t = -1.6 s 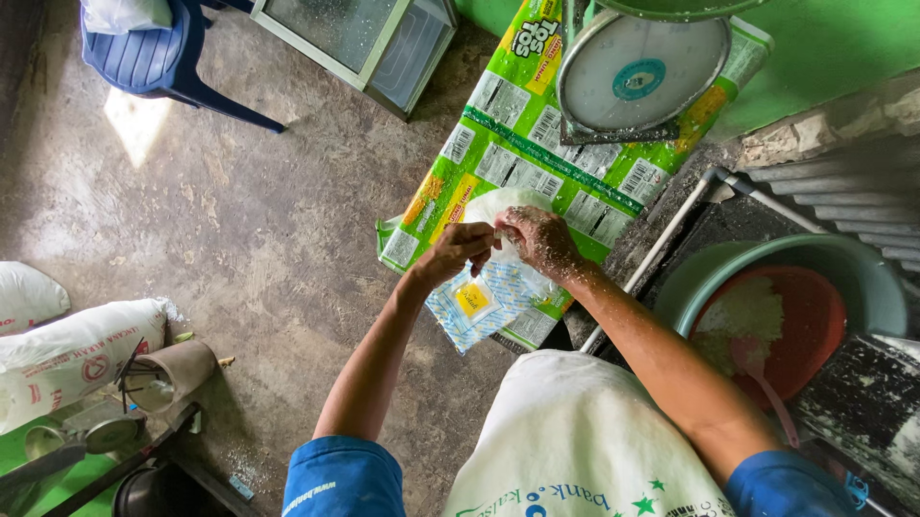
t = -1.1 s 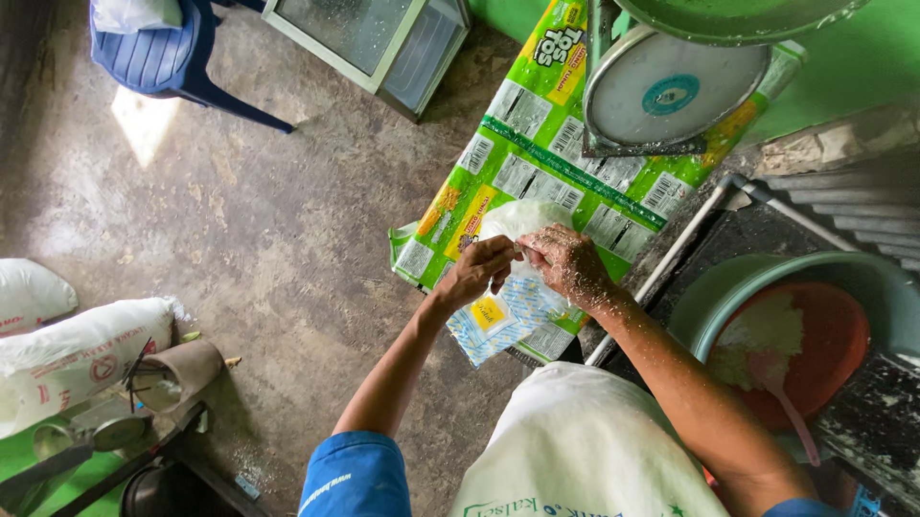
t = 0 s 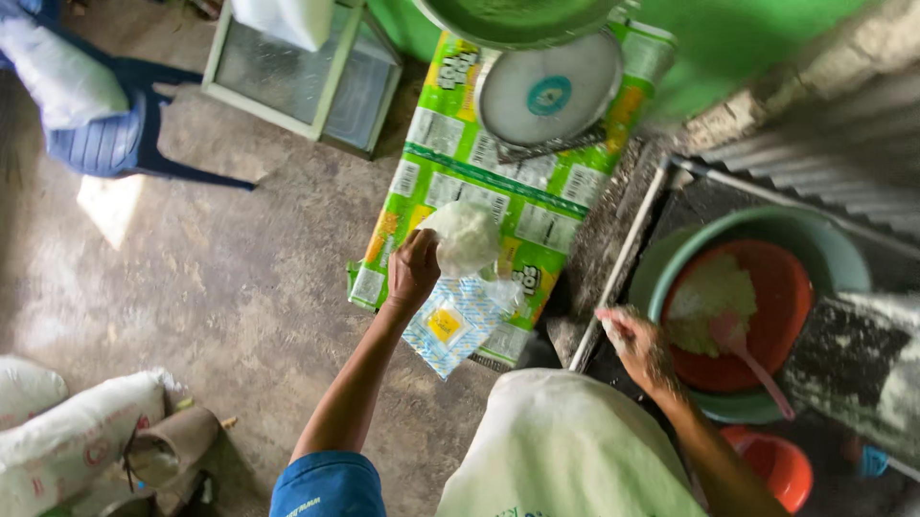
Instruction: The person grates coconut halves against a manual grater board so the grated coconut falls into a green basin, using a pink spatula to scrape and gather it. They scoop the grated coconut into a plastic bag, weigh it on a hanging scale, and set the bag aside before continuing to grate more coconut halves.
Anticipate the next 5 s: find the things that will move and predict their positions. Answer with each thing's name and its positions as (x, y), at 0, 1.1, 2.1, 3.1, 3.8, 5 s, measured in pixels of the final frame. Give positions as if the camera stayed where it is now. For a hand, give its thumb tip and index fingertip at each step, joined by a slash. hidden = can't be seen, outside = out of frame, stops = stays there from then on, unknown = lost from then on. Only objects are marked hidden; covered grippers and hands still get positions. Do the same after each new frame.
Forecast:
plastic bag of grated coconut: (463, 238) (291, 97) (361, 71) hidden hidden hidden
left hand: (429, 239)/(431, 240) (279, 97)/(276, 101) (416, 197)/(384, 180) outside outside outside
right hand: (602, 319)/(594, 309) (430, 221)/(424, 174) (461, 239)/(454, 229) outside outside outside

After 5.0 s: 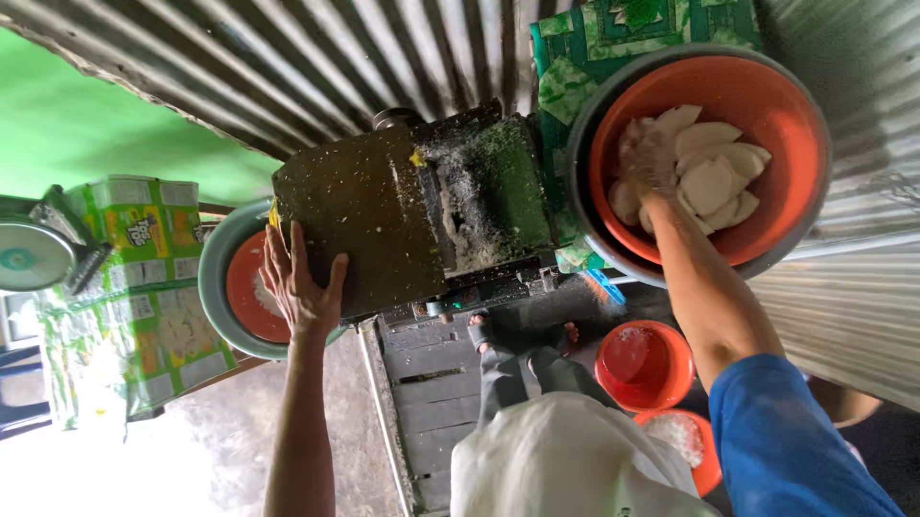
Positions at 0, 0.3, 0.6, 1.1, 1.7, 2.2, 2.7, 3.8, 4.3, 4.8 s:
peeled coconut piece: (641, 146) (607, 127) (493, 189) (478, 198) (469, 201) (468, 204) stops
right hand: (626, 123)/(641, 103) (648, 139)/(642, 99) (506, 188)/(491, 161) (499, 210)/(495, 194) (496, 213)/(484, 201) (494, 212)/(483, 196) (485, 213)/(475, 184) (504, 202)/(505, 204) (500, 206)/(499, 208) (482, 209)/(476, 203)

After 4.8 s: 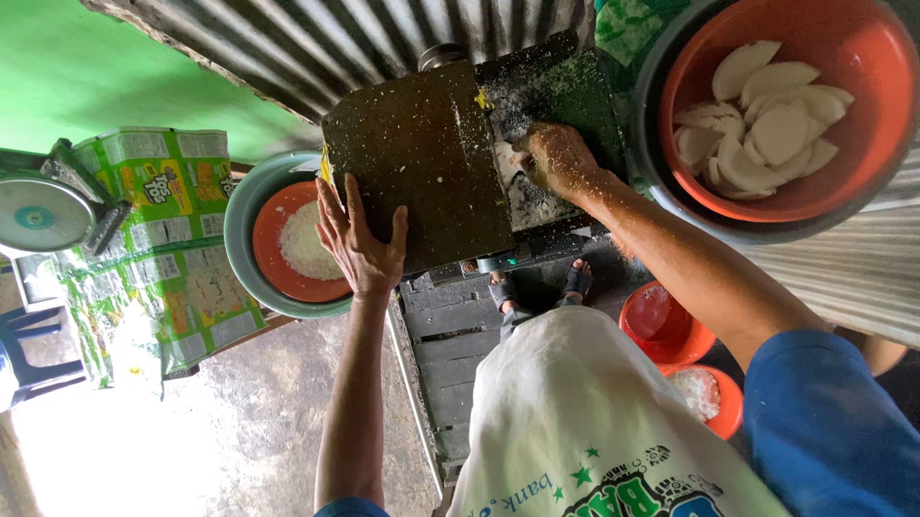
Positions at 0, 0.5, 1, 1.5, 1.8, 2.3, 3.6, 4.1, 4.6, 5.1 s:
peeled coconut piece with brown streaks: hidden hidden hidden hidden hidden hidden (715, 160) (702, 102) (540, 156) (535, 156)
left hand: (404, 207)/(347, 174) (404, 207)/(346, 173) (404, 206)/(347, 173) (403, 207)/(344, 172) (404, 209)/(341, 173) (400, 210)/(335, 174) (391, 212)/(329, 179) (399, 206)/(336, 174) (405, 204)/(344, 172) (405, 207)/(345, 174)
right hand: (528, 160)/(522, 153) (536, 162)/(527, 153) (541, 153)/(539, 155) (528, 158)/(533, 161) (527, 162)/(527, 161) (517, 159)/(521, 161) (715, 148)/(724, 123) (755, 105)/(748, 66) (571, 166)/(558, 132) (567, 163)/(563, 145)

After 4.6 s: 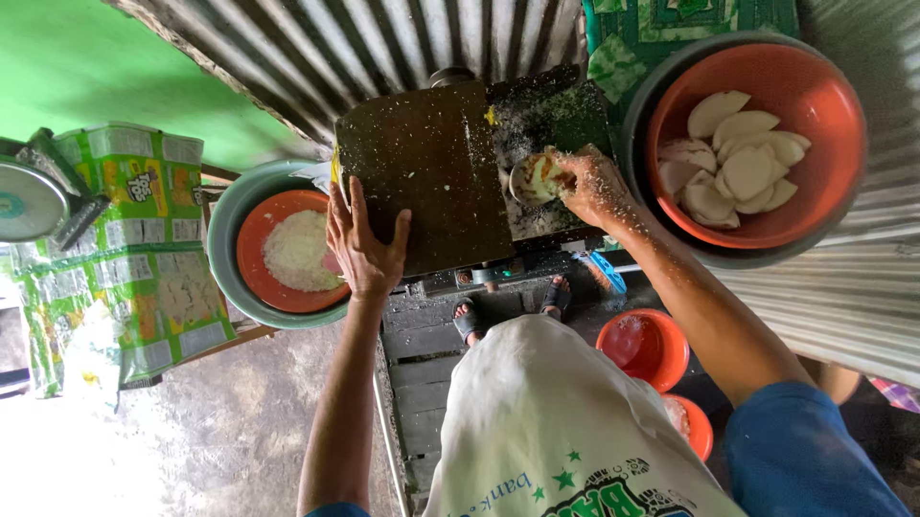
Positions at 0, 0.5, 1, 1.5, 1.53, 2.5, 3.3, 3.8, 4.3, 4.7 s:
peeled coconut piece with brown streaks: (535, 178) (528, 179) (522, 180) (519, 179) (517, 179) (512, 177) (516, 178) (515, 178) (511, 179) (507, 181)
right hand: (564, 189)/(553, 157) (558, 188)/(555, 171) (547, 177)/(547, 173) (547, 161)/(539, 170) (546, 162)/(539, 170) (533, 172)/(540, 162) (540, 180)/(531, 166) (534, 187)/(531, 149) (534, 160)/(533, 174) (528, 191)/(532, 167)

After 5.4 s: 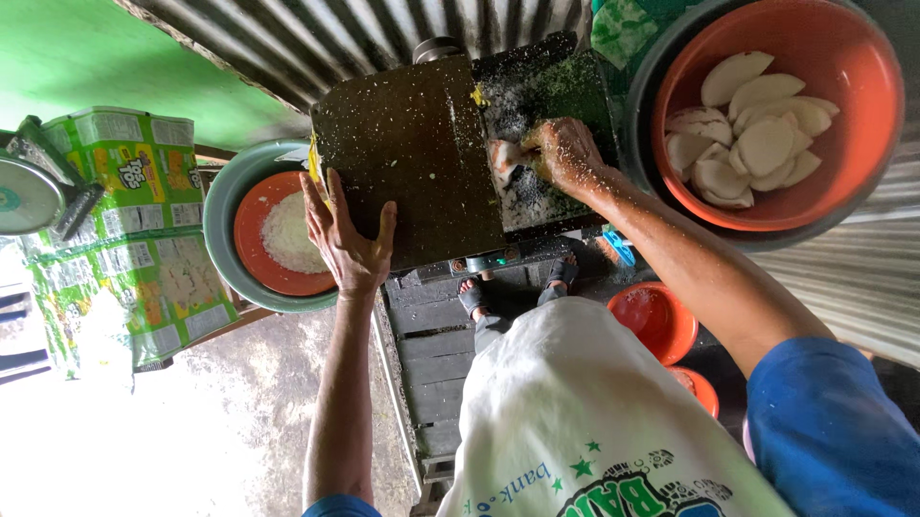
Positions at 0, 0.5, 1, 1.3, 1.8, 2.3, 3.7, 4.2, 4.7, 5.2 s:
peeled coconut piece: hidden hidden hidden hidden hidden (692, 166) (525, 155) (525, 153) (512, 153) (507, 156)
right hand: (522, 160)/(519, 148) (523, 164)/(514, 156) (522, 157)/(512, 155) (514, 158)/(510, 159) (511, 155)/(506, 157) (691, 169)/(695, 161) (565, 168)/(553, 149) (565, 166)/(548, 152) (548, 162)/(546, 158) (534, 175)/(536, 172)

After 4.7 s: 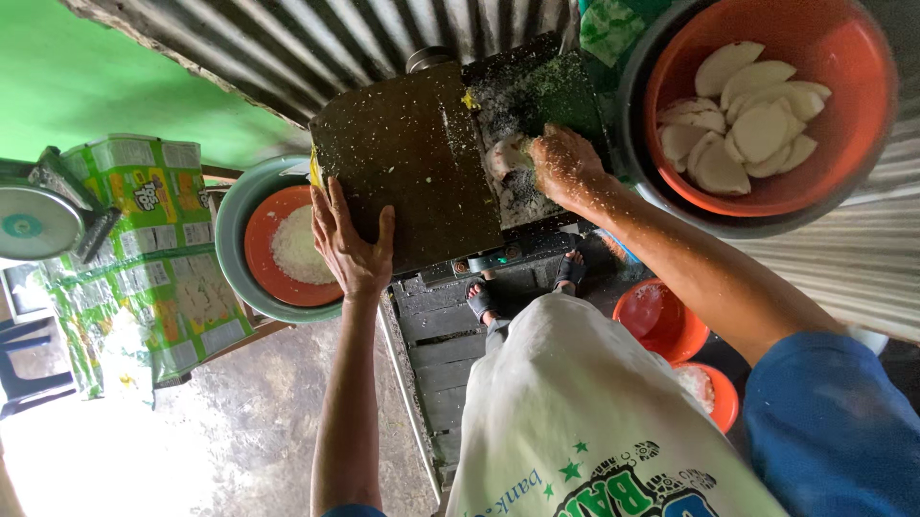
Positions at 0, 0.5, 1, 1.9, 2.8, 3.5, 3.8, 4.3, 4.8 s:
peeled coconut piece: (795, 154) (795, 154) (795, 154) (795, 154) (795, 154) (795, 154) (795, 154) (785, 151) (742, 158)
right hand: (545, 162)/(543, 158) (533, 176)/(535, 173) (525, 166)/(520, 168) (541, 163)/(523, 157) (507, 162)/(516, 162) (509, 161)/(518, 164) (508, 158)/(514, 164) (710, 184)/(712, 162) (759, 157)/(733, 143)

